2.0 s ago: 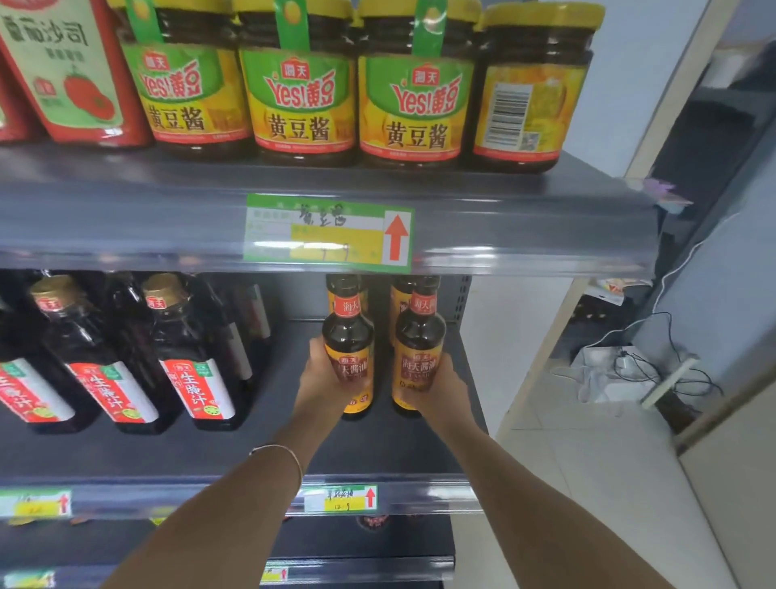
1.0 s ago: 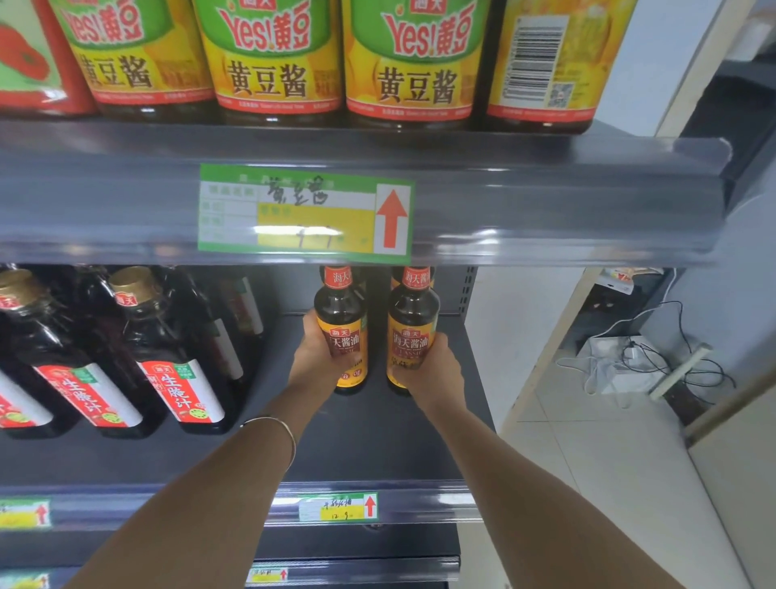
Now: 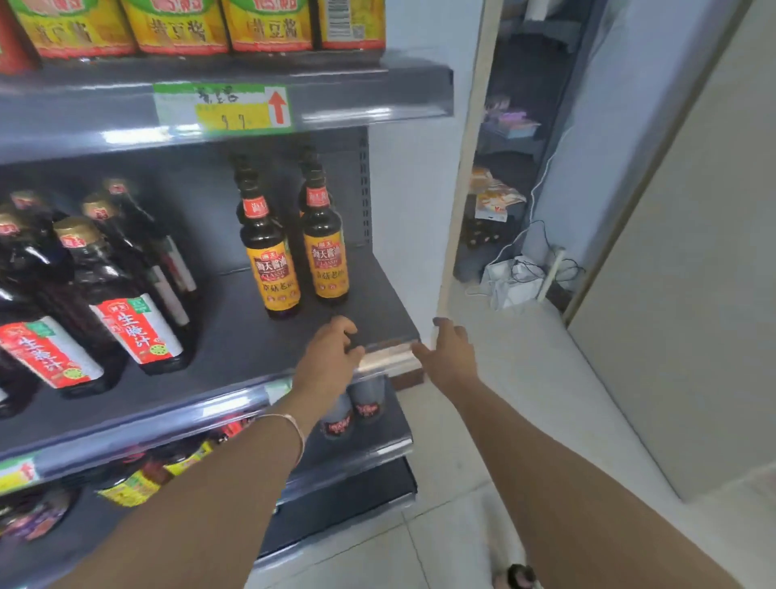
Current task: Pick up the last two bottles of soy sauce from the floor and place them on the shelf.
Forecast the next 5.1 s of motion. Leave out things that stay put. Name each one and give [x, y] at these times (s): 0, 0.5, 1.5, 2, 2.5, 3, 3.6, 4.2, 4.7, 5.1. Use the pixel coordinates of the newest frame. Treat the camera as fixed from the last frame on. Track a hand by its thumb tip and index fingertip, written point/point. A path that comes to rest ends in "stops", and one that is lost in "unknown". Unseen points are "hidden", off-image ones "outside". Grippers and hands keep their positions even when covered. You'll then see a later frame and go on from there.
dark soy sauce bottle with yellow label: hidden outside outside outside [530, 576] [554, 541] [500, 406] [269, 282] stops
dark soy sauce bottle with yellow label: hidden [561, 580] [561, 580] [561, 576] [567, 582] [603, 545] [562, 381] [353, 260] [347, 272] [341, 271]
left hand: [360, 348]/[353, 331] [597, 493]/[589, 482] outside/[513, 561] outside/[529, 574] outside/[527, 557] [569, 556]/[549, 510] [527, 397]/[482, 360] [299, 275]/[248, 255] [295, 269]/[251, 273] [304, 283]/[261, 266]
right hand: [415, 344]/[435, 321] [671, 523]/[687, 503] outside [541, 575]/[565, 570] [552, 584]/[573, 575] [582, 547]/[607, 527] [539, 385]/[561, 355] [332, 280]/[355, 244] [329, 289]/[345, 257] [321, 293]/[339, 258]

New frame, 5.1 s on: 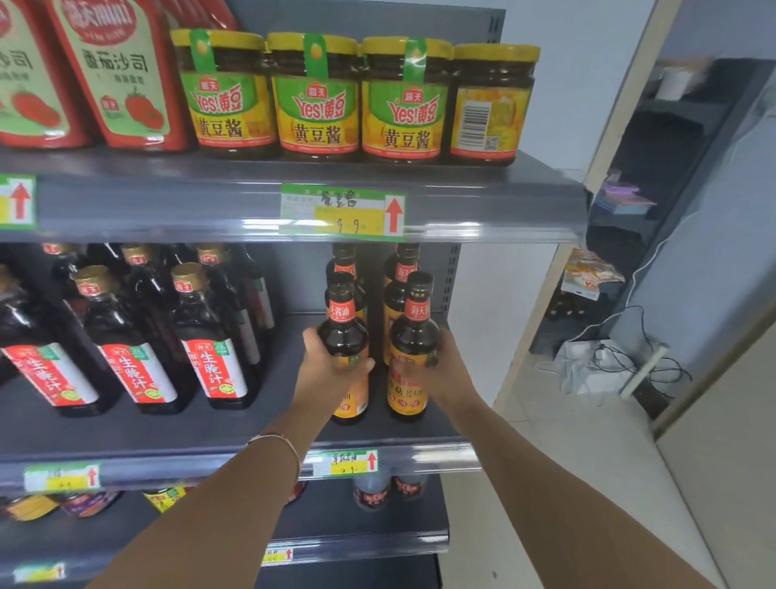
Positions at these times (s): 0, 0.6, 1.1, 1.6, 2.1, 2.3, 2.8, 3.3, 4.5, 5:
left hand: [373, 360]/[335, 332] [365, 366]/[327, 336] [367, 361]/[330, 323] [359, 365]/[330, 322] [306, 303]/[307, 291] [309, 272]/[313, 262] [339, 270]/[346, 239] [334, 263]/[349, 235] [317, 294]/[328, 293] [357, 346]/[340, 300]
right hand: [388, 371]/[412, 333] [385, 385]/[412, 355] [380, 366]/[418, 331] [382, 370]/[421, 334] [446, 338]/[453, 321] [448, 304]/[447, 295] [404, 265]/[407, 240] [417, 245]/[404, 242] [440, 319]/[440, 297] [386, 351]/[411, 309]

